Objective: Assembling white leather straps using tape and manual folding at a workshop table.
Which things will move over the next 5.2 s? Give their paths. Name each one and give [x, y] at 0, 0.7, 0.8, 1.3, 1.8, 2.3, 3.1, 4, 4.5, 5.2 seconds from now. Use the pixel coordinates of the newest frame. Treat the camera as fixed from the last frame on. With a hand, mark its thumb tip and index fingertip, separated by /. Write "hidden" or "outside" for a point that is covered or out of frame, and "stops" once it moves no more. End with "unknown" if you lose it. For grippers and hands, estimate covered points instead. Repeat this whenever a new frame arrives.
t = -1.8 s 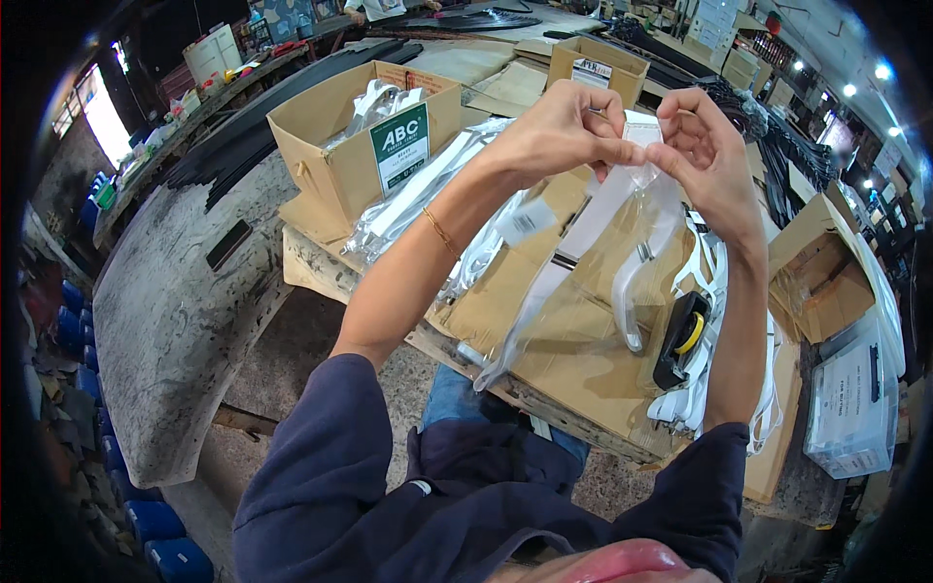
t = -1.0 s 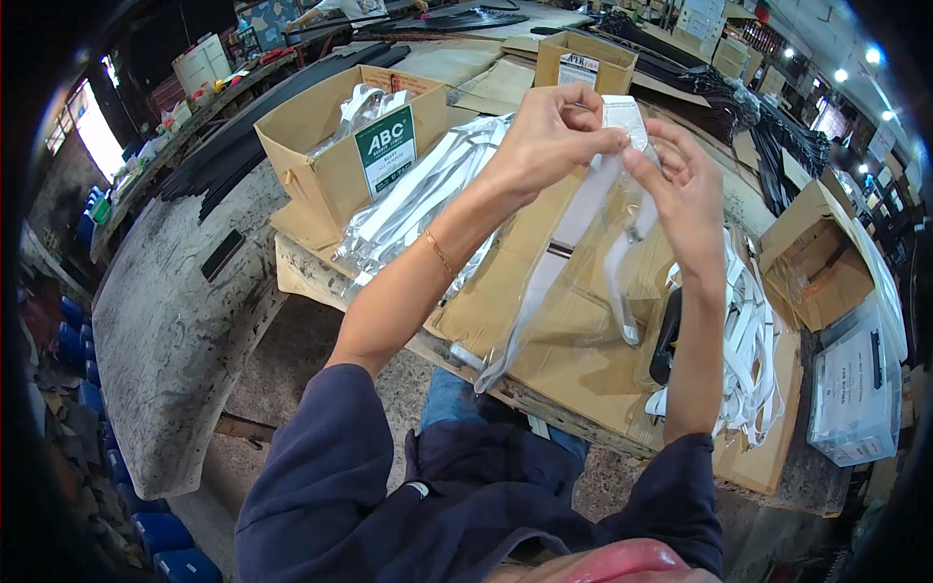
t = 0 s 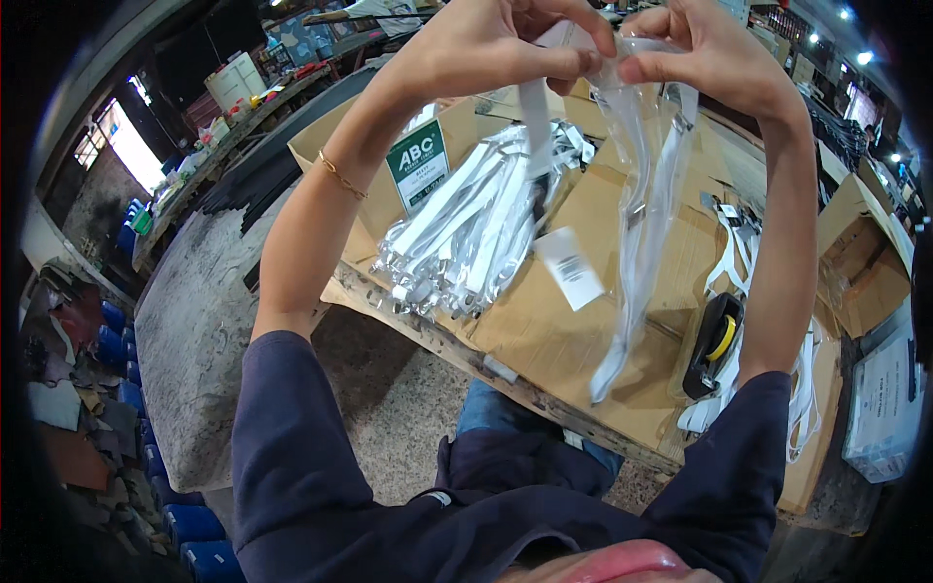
white Y-shaped suspenders in clear plastic sleeves: [630, 138] [560, 194] [542, 226] [515, 272] [545, 347] [556, 344] [560, 348] [533, 308] [527, 308] [533, 304]
left hand: [580, 69]/[600, 66] [542, 192]/[541, 186] [516, 220]/[516, 214] [480, 289]/[478, 286] [488, 365]/[487, 361] [503, 362]/[503, 357] [510, 364]/[509, 359] [521, 379]/[520, 375] [522, 379]/[521, 378] [528, 382]/[529, 377]
right hand: [615, 80]/[604, 7] [580, 224]/[590, 190] [571, 287]/[581, 260] [641, 177]/[563, 164] [693, 370]/[692, 368] [718, 375]/[712, 380] [707, 398]/[716, 389] [531, 358]/[534, 352] [527, 364]/[526, 359] [538, 366]/[533, 359]

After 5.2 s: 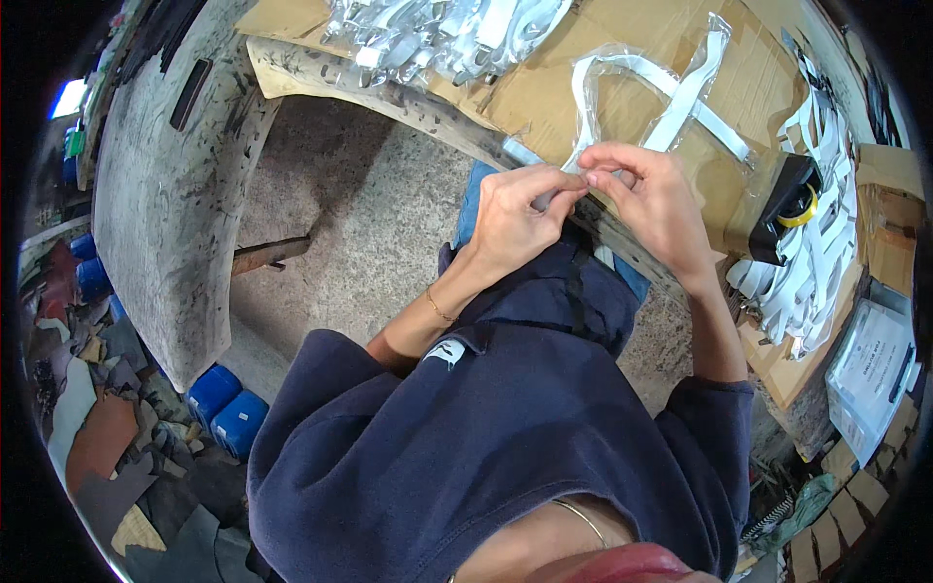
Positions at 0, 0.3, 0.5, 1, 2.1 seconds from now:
white Y-shaped suspenders in clear plastic sleeves: [598, 80] [615, 76] [619, 76] [642, 116] [684, 95]
left hand: [577, 192]/[579, 185] [589, 188]/[590, 184] [588, 178]/[589, 175] [578, 73]/[566, 32] [670, 79]/[658, 72]
right hand: [600, 176]/[590, 162] [611, 178]/[609, 160] [614, 175]/[640, 134] [623, 85]/[615, 65] [698, 83]/[694, 72]

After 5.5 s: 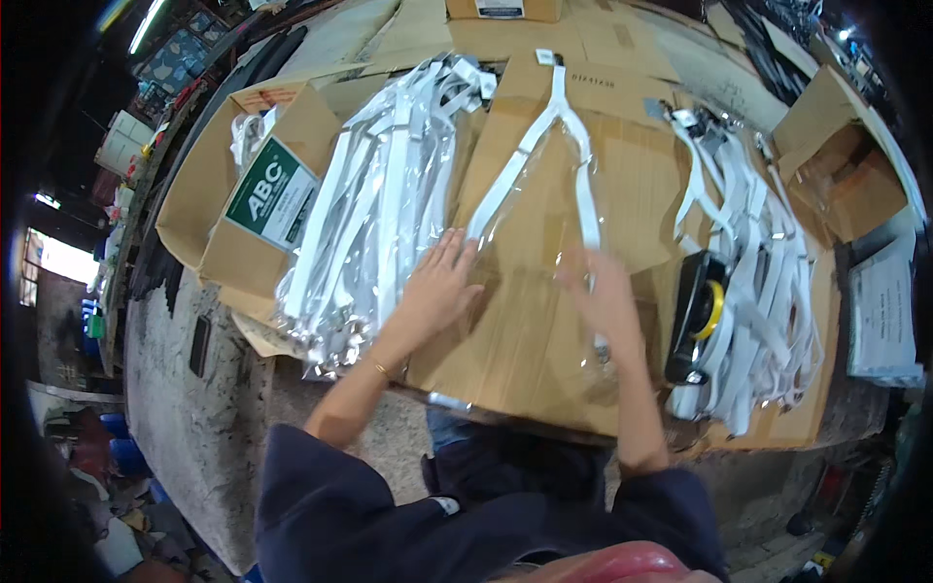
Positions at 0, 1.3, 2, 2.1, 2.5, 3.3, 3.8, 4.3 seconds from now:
white Y-shaped suspenders in clear plastic sleeves: [539, 146] [547, 158] [561, 174] [559, 171] [565, 178] [546, 186] [559, 184] [560, 186]
left hand: [476, 282]/[469, 236] [542, 328]/[543, 280] [583, 130]/[575, 110] [578, 129]/[571, 111] [585, 131]/[576, 109] [575, 122]/[573, 111] [582, 132]/[574, 109] [583, 126]/[571, 102]
right hand: [569, 267]/[574, 251] [554, 140]/[573, 116] [604, 164]/[625, 149] [608, 168]/[625, 156] [624, 179]/[641, 163] [559, 157]/[576, 128] [596, 296]/[620, 257] [614, 459]/[636, 420]

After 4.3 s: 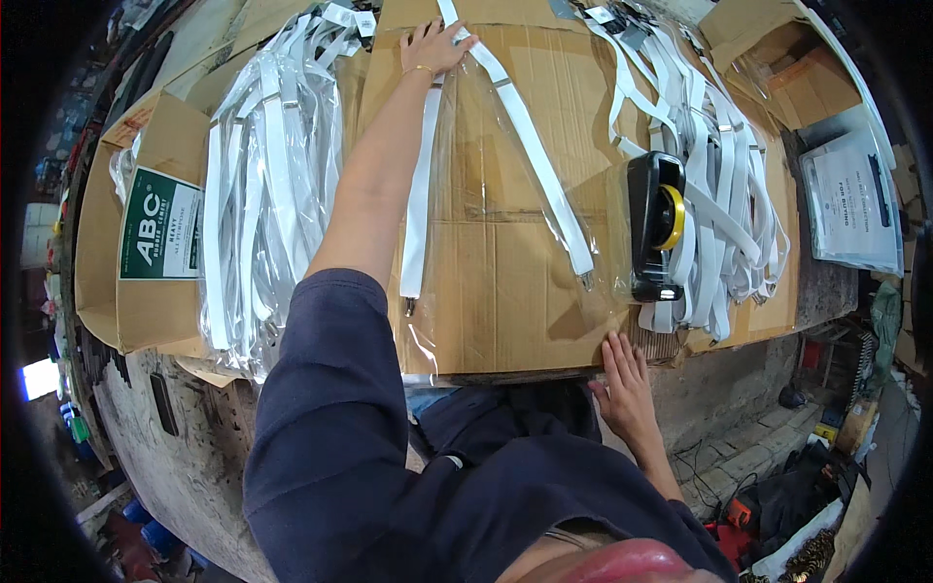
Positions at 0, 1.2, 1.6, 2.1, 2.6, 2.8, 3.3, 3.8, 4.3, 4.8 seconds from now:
white Y-shaped suspenders in clear plastic sleeves: [466, 109] [439, 103] [434, 144] [428, 153] [425, 174] [427, 183] [425, 190] [429, 170] [431, 174] [427, 184]
left hand: [481, 41]/[463, 19] [477, 238]/[443, 183] [464, 397]/[440, 356] [410, 391]/[389, 377] [417, 392]/[401, 378] [405, 405]/[391, 392] [382, 316]/[370, 288] [420, 325]/[421, 310] [412, 337]/[415, 334] [413, 302]/[410, 284]
right hand: [596, 387]/[609, 344] [452, 61]/[449, 40] [455, 53]/[453, 29] [432, 274]/[401, 261] [456, 313]/[422, 300] [454, 319]/[423, 300] [432, 317]/[422, 297] [449, 317]/[439, 305] [445, 337]/[431, 310] [422, 303]/[420, 283]

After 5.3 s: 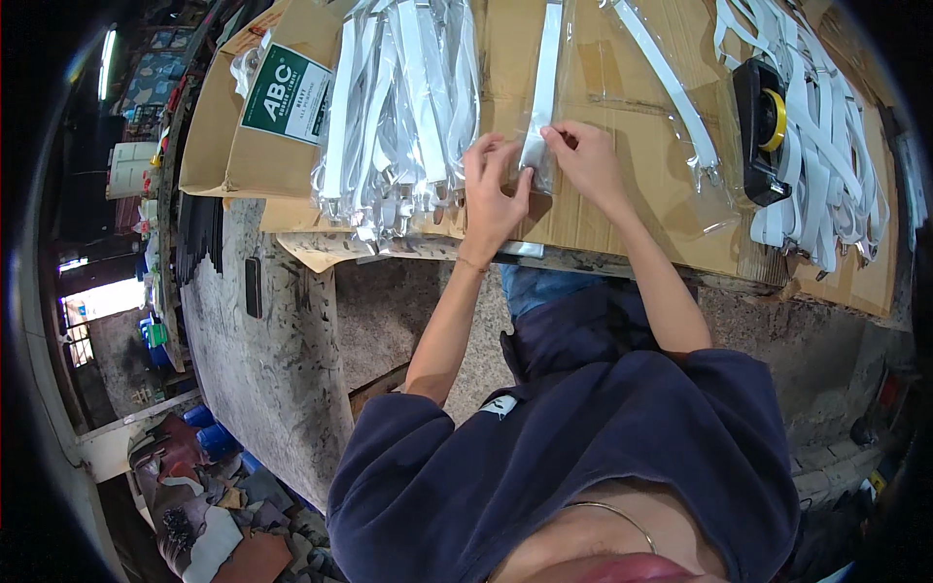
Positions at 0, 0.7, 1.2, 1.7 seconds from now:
white Y-shaped suspenders in clear plastic sleeves: [550, 66] [551, 68] [551, 53] [553, 42]
left hand: [524, 170]/[517, 147] [527, 147]/[536, 141] [542, 137]/[546, 126] [554, 149]/[555, 120]
right hand: [548, 133]/[552, 135] [550, 114]/[564, 93] [555, 116]/[563, 95] [563, 114]/[562, 107]

